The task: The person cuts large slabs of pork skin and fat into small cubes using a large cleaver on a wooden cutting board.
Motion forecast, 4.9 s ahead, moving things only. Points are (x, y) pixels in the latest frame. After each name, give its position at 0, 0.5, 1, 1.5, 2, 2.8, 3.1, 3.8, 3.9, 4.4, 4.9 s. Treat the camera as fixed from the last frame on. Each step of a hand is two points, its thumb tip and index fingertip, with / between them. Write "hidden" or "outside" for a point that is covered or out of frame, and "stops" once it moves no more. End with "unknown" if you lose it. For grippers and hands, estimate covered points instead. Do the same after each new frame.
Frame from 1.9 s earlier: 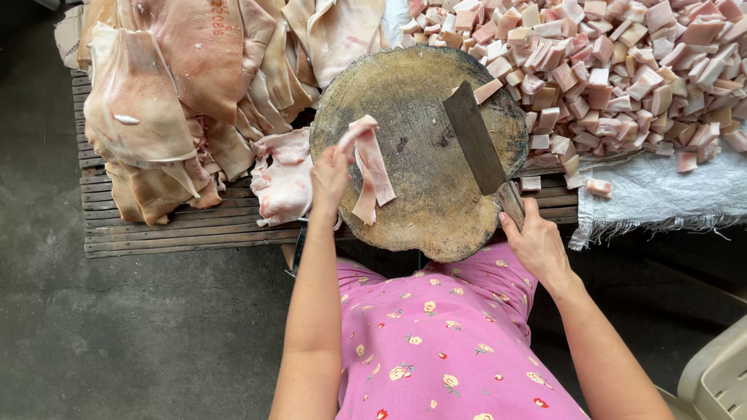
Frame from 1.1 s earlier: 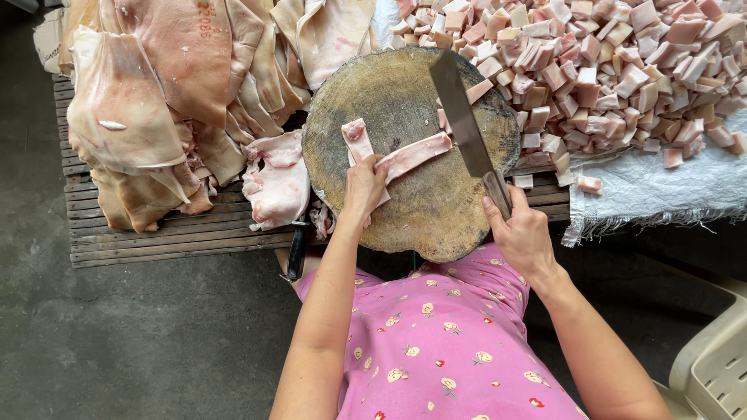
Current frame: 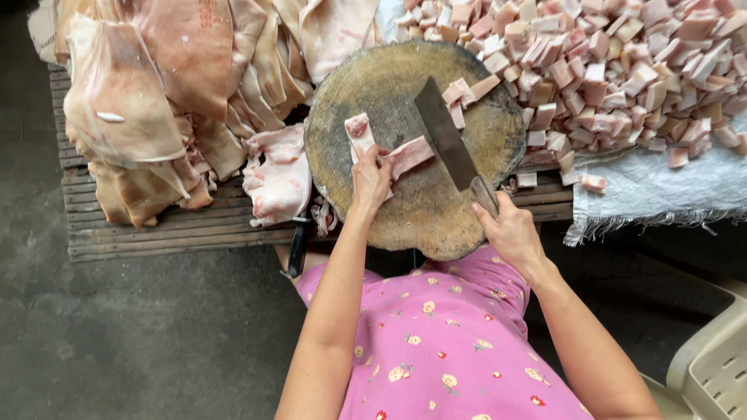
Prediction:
large cleaver: (449, 145) (443, 156) (433, 134) (445, 133) (435, 144) (500, 98) (568, 51) (504, 142) (499, 141) (459, 141) (455, 127)
pork skin strip: (406, 156) (417, 158) (422, 152) (417, 154) (412, 158) hidden hidden hidden hidden hidden hidden
pork skin strip: (362, 141) (362, 141) (362, 141) (362, 141) (362, 141) (371, 162) (373, 164) (429, 144) stops
bunch of pork cubes: (460, 98) (460, 98) (460, 98) (460, 98) (460, 98) (489, 59) hidden hidden hidden hidden hidden
left hand: (389, 157)/(387, 151) (400, 154)/(397, 152) (405, 152)/(403, 149) (407, 160)/(405, 163) (409, 161)/(408, 163) (359, 138)/(351, 123) (361, 140)/(354, 126) (395, 155)/(387, 147) (392, 157)/(385, 150) (385, 156)/(380, 149) (393, 151)/(391, 147)
right hand: (476, 207)/(489, 206) (461, 212)/(480, 198) (455, 207)/(471, 198) (469, 208)/(482, 199) (462, 209)/(473, 202) (541, 143)/(561, 137) (567, 120)/(586, 120) (509, 206)/(523, 198) (506, 208)/(519, 199) (475, 200)/(494, 194) (470, 198)/(486, 195)

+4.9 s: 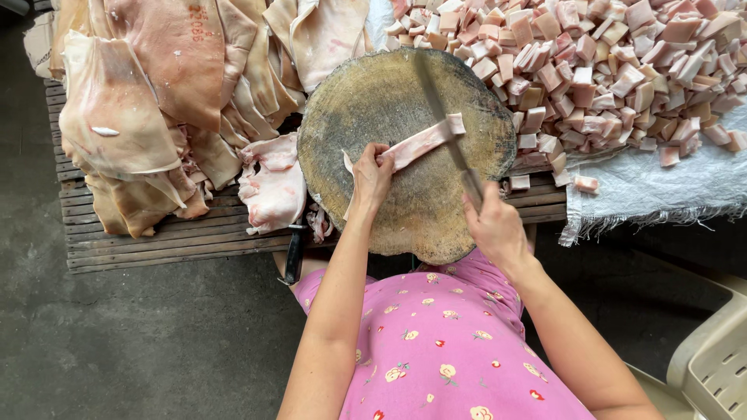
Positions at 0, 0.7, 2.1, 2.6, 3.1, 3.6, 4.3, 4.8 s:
large cleaver: (447, 128) (444, 150) (428, 146) (467, 132) (448, 195) (564, 66) (490, 135) (454, 143)
pork skin strip: (419, 144) (417, 151) (400, 157) (401, 156) hidden hidden hidden hidden
tapered pork skin strip: (349, 167) (349, 167) (349, 167) (349, 167) (349, 167) (354, 181) (428, 149) (426, 149)
left hand: (388, 154)/(386, 149) (391, 148)/(388, 142) (387, 164)/(390, 143) (395, 162)/(387, 140) (358, 151)/(344, 134) (363, 199)/(349, 188) (386, 157)/(381, 140) (399, 154)/(395, 153)
right hand: (465, 197)/(481, 195) (463, 208)/(479, 199) (459, 207)/(466, 211) (484, 212)/(495, 204) (487, 241)/(500, 228) (568, 122)/(589, 122) (500, 205)/(514, 202) (469, 217)/(485, 205)

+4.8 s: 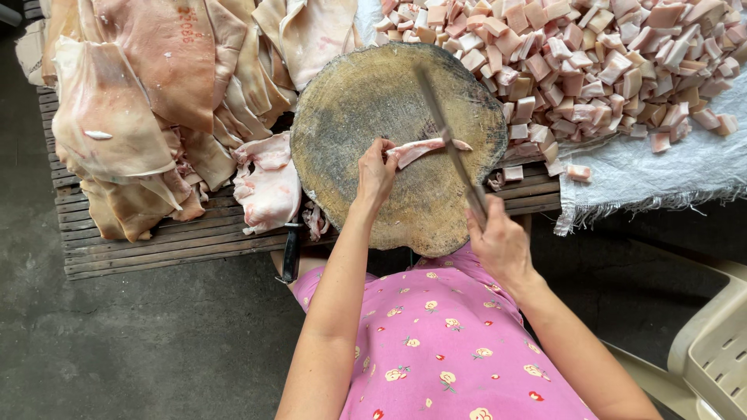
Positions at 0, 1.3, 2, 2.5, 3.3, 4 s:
large cleaver: (451, 140) (431, 163) (508, 149) (510, 147) (450, 115) (443, 125)
tapered pork skin strip: (423, 147) (406, 150) hidden hidden hidden hidden
pork skin slab with a hole: (267, 182) (267, 182) (267, 182) (267, 182) (271, 171) (255, 173)
bunch of pork cubes: hidden (443, 143) (449, 143) (526, 32) hidden hidden
left hand: (396, 153)/(392, 152) (394, 149)/(392, 147) (452, 159)/(451, 130) (536, 48)/(521, 18) (283, 190)/(252, 176) (240, 153)/(241, 157)
right hand: (467, 214)/(483, 201) (458, 220)/(472, 210) (508, 218)/(518, 222) (505, 218)/(512, 223) (466, 189)/(483, 187) (459, 190)/(480, 181)

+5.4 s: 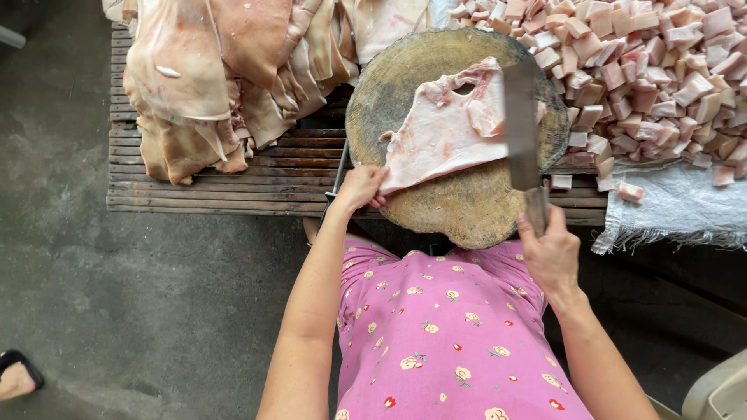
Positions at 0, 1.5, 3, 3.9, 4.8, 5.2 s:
large cleaver: (524, 138) (510, 147) (614, 96) (524, 168) (582, 105) (588, 136)
pork skin slab with a hole: (449, 131) (457, 132) (409, 135) stops
ragged pork fat strip: hidden hidden (512, 137) (516, 138) (506, 150) (493, 149)
small pork fat scrap: hidden hidden hidden (539, 127) (539, 127) (515, 118)
left hand: (385, 169)/(385, 176) (413, 103)/(426, 103) (481, 152)/(474, 138) (495, 150)/(497, 143) (512, 147)/(508, 119) (511, 119)/(515, 124)
right hand: (520, 218)/(534, 212) (512, 212)/(530, 201) (588, 197)/(616, 187) (542, 245)/(562, 224) (567, 192)/(584, 182) (568, 217)/(579, 212)

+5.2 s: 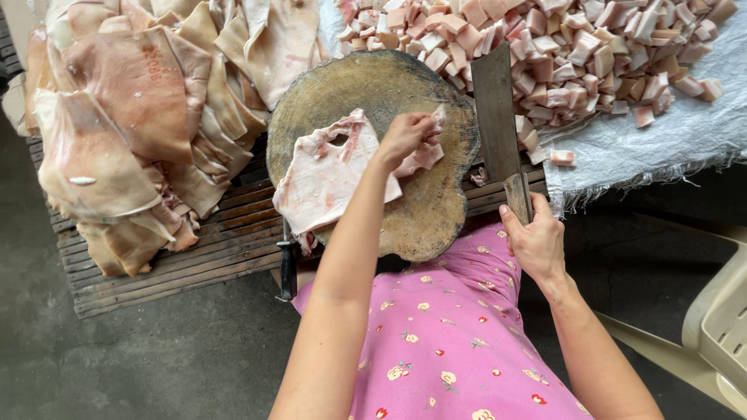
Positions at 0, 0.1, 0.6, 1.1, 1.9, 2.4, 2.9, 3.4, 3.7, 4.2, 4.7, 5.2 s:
large cleaver: (498, 126) (482, 126) (451, 133) (460, 124) (465, 102) (429, 130) (455, 79) (429, 118) (465, 85) (486, 137) (487, 134) (388, 183)
ragged pork fat strip: (421, 160) (421, 160) (421, 160) (421, 160) (424, 151) (412, 161) (418, 138) (405, 151) (412, 148) hidden hidden hidden
small pork fat scrap: (435, 120) (418, 130) (280, 226) hidden hidden hidden hidden hidden hidden hidden hidden hidden
bunch of pork cubes: hidden hidden hidden hidden hidden hidden hidden (434, 121) (434, 121) (446, 110) (387, 11) hidden
left hand: (433, 121)/(440, 124) (411, 129)/(422, 130) (286, 222)/(282, 220) (299, 189)/(299, 181) (410, 163)/(402, 153) (410, 163)/(400, 163) (407, 149)/(406, 133) (396, 153)/(397, 151) (406, 142)/(399, 129) (449, 125)/(448, 106) (399, 29)/(394, 12) (303, 178)/(296, 182)
right hand: (502, 209)/(514, 199) (492, 207)/(506, 196) (472, 196)/(489, 183) (474, 190)/(491, 183) (478, 174)/(495, 163) (448, 185)/(468, 178) (465, 174)/(482, 161) (451, 182)/(467, 172) (476, 174)/(495, 165) (476, 205)/(487, 211) (480, 203)/(491, 207) (425, 238)/(438, 223)

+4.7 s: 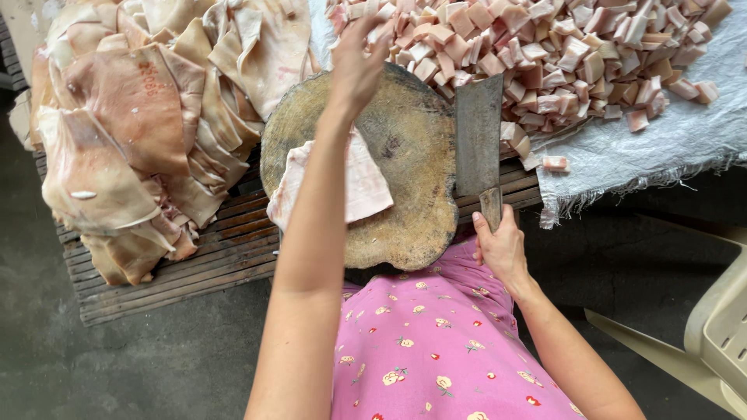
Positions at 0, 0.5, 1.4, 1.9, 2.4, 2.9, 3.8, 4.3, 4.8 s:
large cleaver: (480, 145) (382, 197) (371, 126) (350, 79) (390, 164) (394, 163) (385, 93) (334, 102) (366, 155)
pork skin slab with a hole: (348, 182) (331, 192) (354, 190) (357, 198) (349, 202) (346, 203) (342, 192) (347, 200) (336, 191)
left hand: (388, 43)/(383, 26) (298, 190)/(292, 194) (351, 145)/(334, 124) (348, 158)/(357, 144) (344, 179)/(351, 170) (337, 181)/(342, 169) (333, 161)/(317, 139) (339, 170)/(345, 146) (329, 160)/(329, 140)
right hand: (475, 214)/(486, 218) (419, 251)/(433, 235) (400, 192)/(417, 181) (391, 139)/(406, 139) (431, 233)/(443, 214) (427, 224)/(443, 212) (391, 201)/(412, 186) (369, 164)/(385, 153) (401, 209)/(416, 196)

